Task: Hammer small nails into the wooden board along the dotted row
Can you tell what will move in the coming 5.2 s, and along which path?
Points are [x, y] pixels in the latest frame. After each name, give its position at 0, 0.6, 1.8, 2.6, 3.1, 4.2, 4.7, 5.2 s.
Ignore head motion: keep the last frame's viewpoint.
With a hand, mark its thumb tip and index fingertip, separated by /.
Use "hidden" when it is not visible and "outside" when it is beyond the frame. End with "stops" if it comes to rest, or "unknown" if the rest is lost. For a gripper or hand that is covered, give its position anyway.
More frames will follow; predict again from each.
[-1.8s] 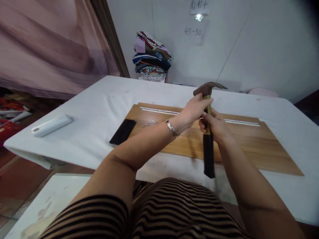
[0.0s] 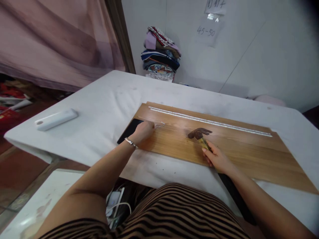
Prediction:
claw hammer with yellow and black handle: [210, 152] [211, 151] [212, 152] [224, 154] [225, 152] [230, 147] stops
small metal nail: hidden hidden hidden hidden [171, 135] hidden hidden [186, 134]
left hand: [151, 130]/[152, 131] [152, 131]/[154, 132] [152, 130]/[153, 132] [158, 134]/[156, 137] [169, 134]/[167, 137] [173, 132]/[173, 135] [174, 131]/[174, 134] [184, 134]/[186, 134]
right hand: [201, 149]/[199, 142] [203, 149]/[201, 141] [203, 149]/[201, 141] [215, 145]/[214, 143] [217, 141]/[218, 143] [221, 142]/[219, 138] stops

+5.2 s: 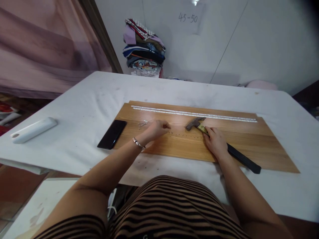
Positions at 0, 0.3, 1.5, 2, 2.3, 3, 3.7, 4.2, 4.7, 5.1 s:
claw hammer with yellow and black handle: [216, 137] [216, 138] [215, 138] [215, 142] [210, 145] [203, 148] stops
small metal nail: [169, 130] [175, 132] [177, 134] stops
left hand: [167, 130]/[169, 130] [173, 131]/[175, 132] [176, 134]/[178, 135] stops
right hand: [205, 133]/[203, 128] [205, 133]/[203, 129] [205, 135]/[201, 130] [202, 137]/[205, 133] [196, 140]/[195, 133] [192, 141]/[188, 134] stops

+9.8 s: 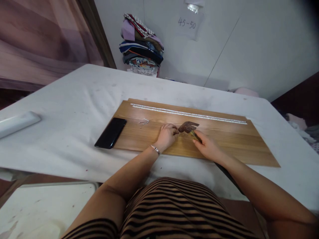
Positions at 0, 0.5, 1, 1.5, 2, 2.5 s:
left hand: [177, 134]/[179, 135] [177, 134]/[179, 136] [177, 134]/[179, 136] [177, 134]/[179, 135] [174, 133]/[178, 130] [167, 130]/[174, 125]

